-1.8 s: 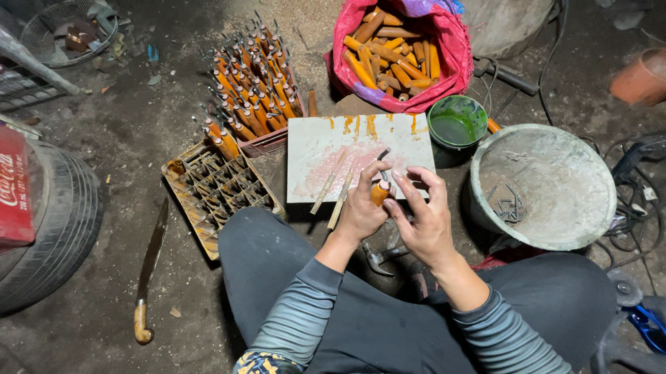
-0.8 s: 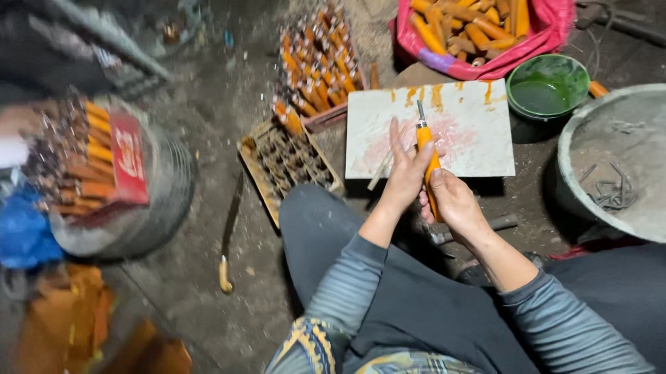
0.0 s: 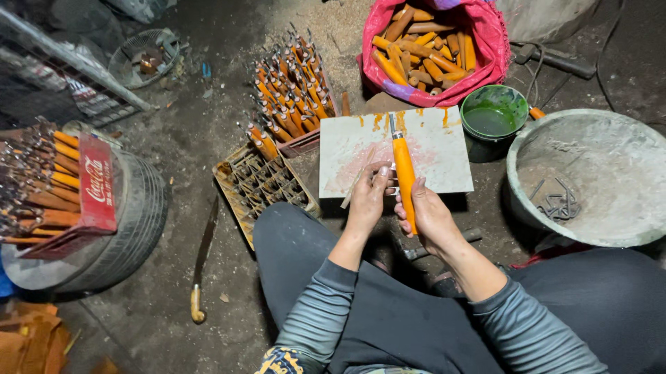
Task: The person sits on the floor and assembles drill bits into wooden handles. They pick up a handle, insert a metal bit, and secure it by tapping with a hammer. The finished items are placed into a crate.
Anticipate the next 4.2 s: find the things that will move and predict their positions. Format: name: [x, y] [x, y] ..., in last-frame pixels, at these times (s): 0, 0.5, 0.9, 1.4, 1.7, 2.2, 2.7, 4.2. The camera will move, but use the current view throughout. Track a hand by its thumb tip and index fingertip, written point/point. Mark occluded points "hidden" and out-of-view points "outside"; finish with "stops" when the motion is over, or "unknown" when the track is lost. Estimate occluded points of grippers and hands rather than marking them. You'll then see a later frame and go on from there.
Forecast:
orange-handled tool with metal bit: [404, 173] [393, 178] [384, 180] [381, 180] [381, 181] [386, 175] [409, 178] [238, 137]
left hand: [384, 171]/[389, 167] [378, 162]/[368, 140] [390, 161]/[382, 141] [386, 160]/[381, 149] [385, 160]/[381, 150] [387, 161]/[392, 161] [417, 161]/[411, 151] [237, 131]/[226, 123]
right hand: [421, 178]/[399, 200] [394, 189]/[390, 207] [391, 193]/[384, 214] [386, 197]/[381, 214] [385, 197]/[381, 215] [398, 191]/[388, 199] [431, 172]/[430, 166] [415, 199]/[418, 216]

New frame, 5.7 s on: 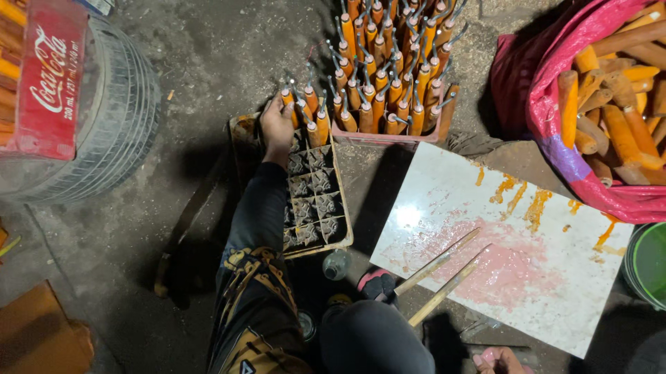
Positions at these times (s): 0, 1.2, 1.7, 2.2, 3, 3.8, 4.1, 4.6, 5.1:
orange wooden handle with metal collar: hidden hidden hidden hidden outside [507, 361] outside [453, 339] [451, 296]
flat wooden mixing stick: [450, 286] [450, 286] [450, 286] [450, 286] [450, 286] [450, 286] [450, 286] [479, 268] [541, 355]
left hand: [292, 104]/[283, 90] [631, 130]/[645, 114] [661, 107]/[652, 97] [639, 98]/[644, 79] outside outside/[445, 371] outside outside/[433, 364] [458, 310]/[445, 281]
right hand: [474, 341]/[486, 344] outside outside outside outside outside [475, 294]/[475, 301] [480, 268]/[478, 265] [545, 360]/[550, 357]

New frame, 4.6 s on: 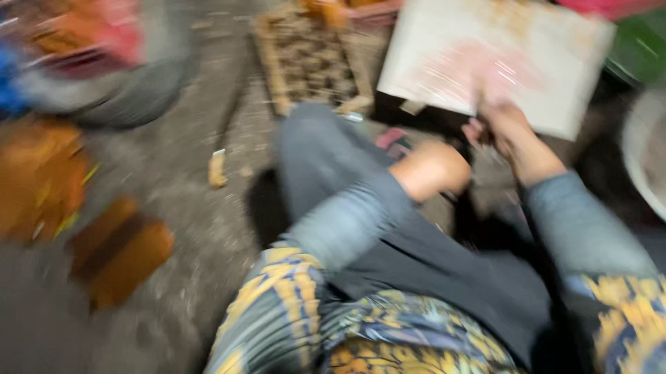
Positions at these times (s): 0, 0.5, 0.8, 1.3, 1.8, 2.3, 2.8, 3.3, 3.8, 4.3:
orange wooden handle with metal collar: [460, 155] [455, 106] [463, 82] [468, 77] [473, 82] [473, 83] [475, 83] stops
flat wooden mixing stick: [480, 102] [533, 127] [518, 123] [544, 121] [528, 122] [533, 123] [541, 120] [524, 123] stops
left hand: [449, 183]/[445, 182] [461, 112]/[449, 98] [470, 88]/[462, 74] [475, 82]/[466, 70] [481, 87]/[472, 72] [482, 88]/[473, 74] stops
right hand: [482, 111]/[481, 113] [537, 149]/[541, 147] [517, 148]/[521, 144] [539, 142]/[543, 142] [533, 140]/[543, 140] [529, 151]/[530, 139] [535, 147]/[538, 139] [519, 148]/[523, 143] [519, 157]/[523, 130] [526, 158]/[534, 127]

